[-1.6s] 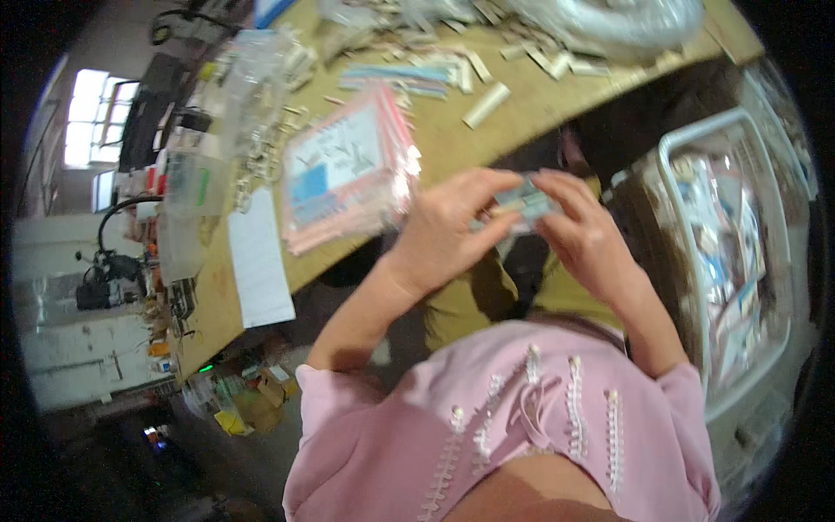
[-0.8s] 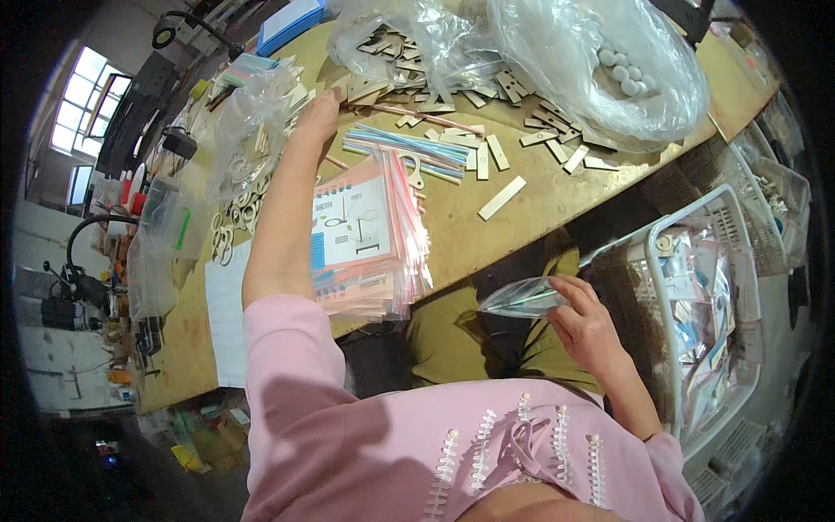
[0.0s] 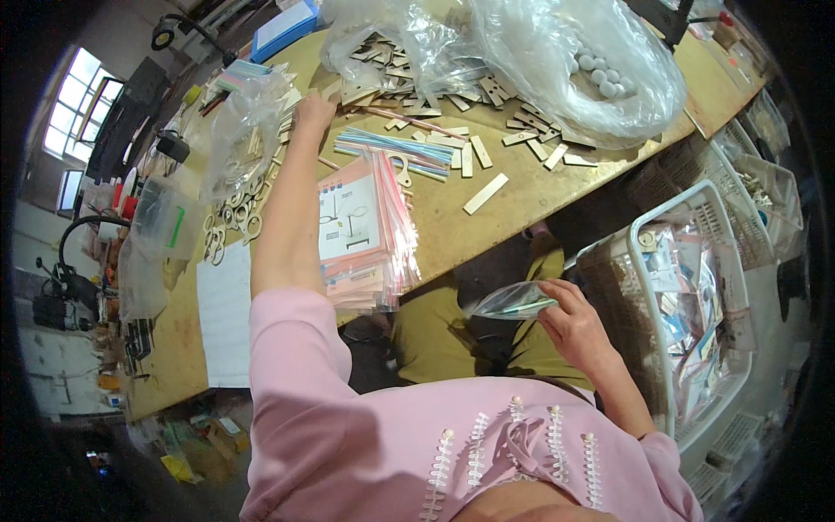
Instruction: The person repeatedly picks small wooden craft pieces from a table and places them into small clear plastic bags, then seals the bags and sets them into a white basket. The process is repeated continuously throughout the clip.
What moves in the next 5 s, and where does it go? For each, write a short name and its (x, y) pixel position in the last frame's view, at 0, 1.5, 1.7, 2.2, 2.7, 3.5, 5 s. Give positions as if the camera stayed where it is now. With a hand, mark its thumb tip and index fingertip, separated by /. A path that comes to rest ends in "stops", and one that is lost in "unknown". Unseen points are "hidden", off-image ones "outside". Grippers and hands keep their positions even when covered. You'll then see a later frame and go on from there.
clear zip bag with instruction card: (511, 303) (522, 303) (532, 300) (547, 295) (548, 289) (557, 290) (571, 285)
left hand: (334, 95)/(318, 101) (426, 120)/(426, 112) (405, 116)/(400, 106) (471, 98)/(480, 86) (473, 101)/(481, 90) (474, 105)/(479, 98) (580, 82)/(579, 69)
right hand: (543, 322)/(546, 315) (551, 325)/(556, 320) (559, 323)/(563, 320) (570, 320)/(576, 316) (571, 312)/(579, 308) (580, 315)/(587, 309) (593, 314)/(597, 307)

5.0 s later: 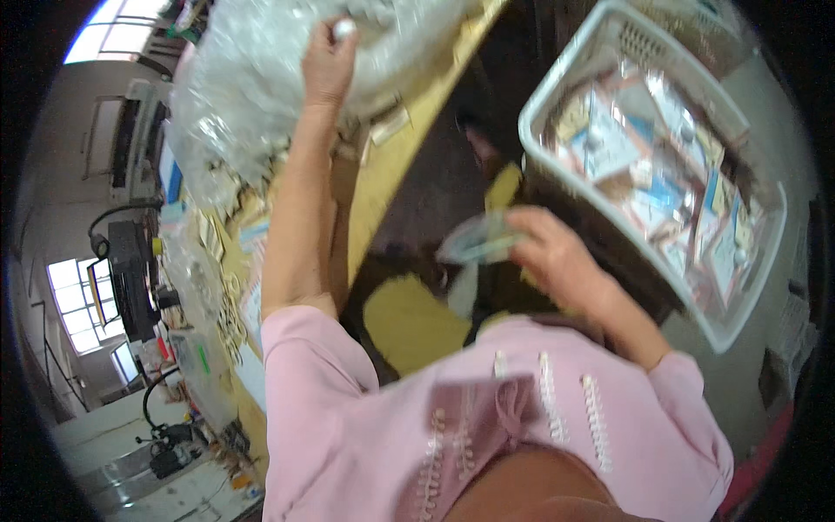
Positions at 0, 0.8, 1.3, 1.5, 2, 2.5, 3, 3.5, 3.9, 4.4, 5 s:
clear zip bag with instruction card: (478, 241) (455, 290) (422, 327) (432, 325) (491, 229) (648, 143) hidden hidden hidden hidden hidden
clear zip bag with instruction card: (256, 323) (256, 323) (256, 323) (256, 323) (256, 323) (266, 309) (348, 317) (439, 301) (426, 307) (436, 322) (457, 309)
left hand: (359, 34)/(352, 22) (412, 304)/(419, 298) (380, 331)/(386, 321) (422, 325)/(414, 317) (371, 320)/(365, 324) (287, 293)/(290, 295) (415, 334)/(409, 340) (461, 316)/(463, 308) (421, 298)/(426, 292) (435, 320)/(434, 314) (287, 215)/(283, 202)
right hand: (521, 256)/(523, 246) (494, 276)/(480, 271) (449, 298)/(445, 292) (433, 312)/(428, 306) (565, 176)/(549, 163) (662, 183)/(664, 160) (420, 311)/(431, 317) (458, 304)/(468, 314) (463, 325)/(464, 316) (493, 300)/(485, 295) (509, 297)/(499, 295)

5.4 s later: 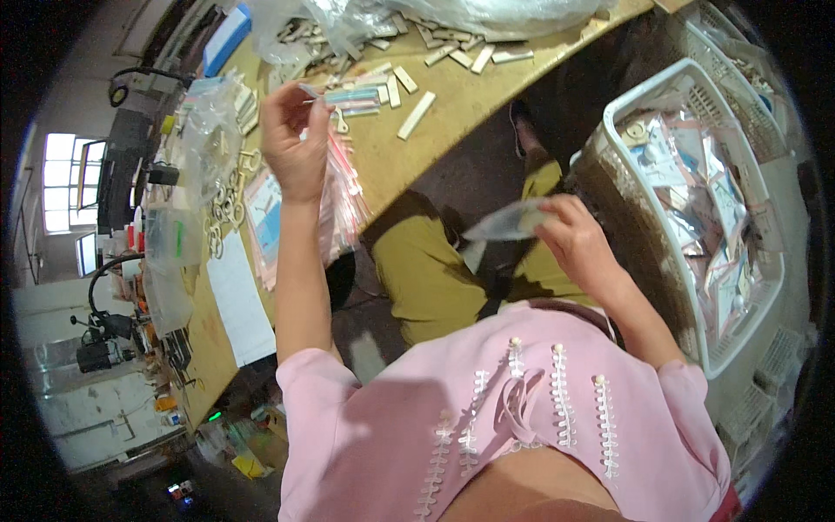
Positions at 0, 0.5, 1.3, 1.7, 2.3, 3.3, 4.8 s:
clear zip bag with instruction card: (506, 224) (443, 222) (435, 238) (401, 230) (450, 240) (464, 204) (510, 211)
thin colored straws: (311, 94) (454, 224) (457, 242) (423, 238) hidden hidden hidden
wooden ring piece: hidden hidden (243, 208) (299, 188) hidden hidden hidden
left hand: (320, 102)/(310, 88) (436, 224)/(424, 209) (247, 211)/(235, 203) (287, 212)/(281, 206) (243, 193)/(239, 193) (297, 91)/(293, 72) (400, 77)/(406, 67)
right hand: (547, 237)/(544, 231) (495, 228)/(489, 222) (488, 239)/(489, 234) (467, 230)/(461, 223) (504, 243)/(503, 236) (511, 224)/(514, 216) (539, 235)/(543, 228)

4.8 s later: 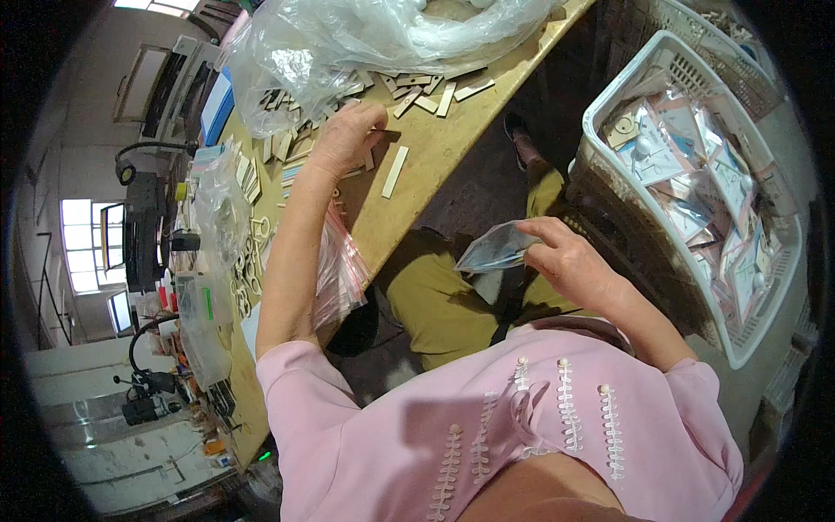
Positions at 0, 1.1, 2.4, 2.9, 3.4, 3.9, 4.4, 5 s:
clear zip bag with instruction card: (497, 249) (515, 191) (518, 209) (480, 294) (479, 345) (508, 309) (744, 126) hidden
left hand: (378, 130)/(380, 120) (462, 66)/(464, 58) (474, 229)/(474, 217) (413, 295)/(428, 288) (461, 315)/(457, 313) (484, 314)/(481, 312) (351, 257)/(323, 245) (325, 252)/(320, 245)
right hand: (533, 264)/(535, 257) (554, 216)/(560, 207) (556, 224)/(555, 215) (527, 260)/(520, 248) (479, 303)/(481, 296) (533, 280)/(523, 265) (783, 187)/(788, 166) (500, 257)/(495, 255)

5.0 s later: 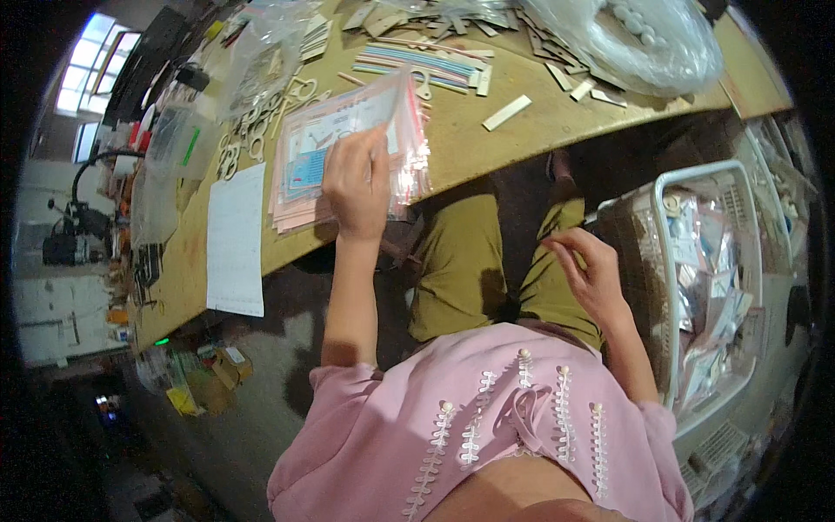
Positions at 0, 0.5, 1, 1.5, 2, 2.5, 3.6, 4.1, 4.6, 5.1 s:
clear zip bag with instruction card: (346, 137) (504, 194) (560, 238) (551, 236) (529, 264) (542, 264) (514, 232) (513, 240) (512, 234) (499, 207)
wooden ring piece: hidden hidden hidden hidden hidden hidden hidden hidden (269, 119) (476, 188)
left hand: (388, 142)/(386, 131) (502, 268)/(524, 255) (528, 259)/(527, 256) (521, 244)/(519, 240) (502, 167)/(504, 158) (423, 32)/(424, 30) (508, 243)/(506, 234) (259, 151)/(253, 152) (282, 126)/(271, 129) (453, 216)/(465, 199)
right hand: (557, 242)/(553, 238) (542, 250)/(535, 263) (537, 250)/(539, 263) (540, 281)/(544, 254) (567, 280)/(559, 269) (570, 285)/(573, 278) (541, 250)/(540, 246) (552, 254)/(552, 250) (548, 250)/(551, 244) (522, 232)/(527, 227)

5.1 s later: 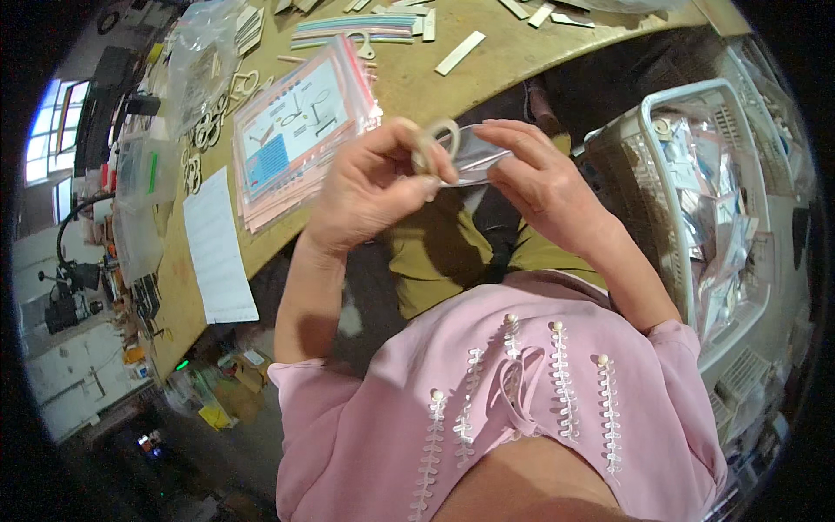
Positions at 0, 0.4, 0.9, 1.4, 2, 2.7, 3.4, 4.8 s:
clear zip bag with instruction card: (472, 157) (483, 166) (492, 158) (497, 163) (487, 150) (514, 153) (518, 161) (545, 135)
wooden ring piece: (438, 141) (475, 157) (505, 172) (507, 173) (499, 162) hidden hidden hidden
square wooden plate: hidden hidden hidden hidden (284, 49) (307, 22) stops
left hand: (419, 176)/(427, 155) (458, 179)/(460, 168) (369, 45)/(367, 38) (295, 4)/outside (272, 40)/(273, 29) (410, 11)/(411, 8) (394, 11)/(392, 4) (421, 7)/outside
right hand: (502, 180)/(507, 173) (509, 195)/(508, 185) (535, 182)/(537, 176) (538, 187)/(540, 179) (528, 173)/(533, 166) (548, 181)/(556, 174) (555, 190)/(559, 180) (576, 167)/(584, 162)

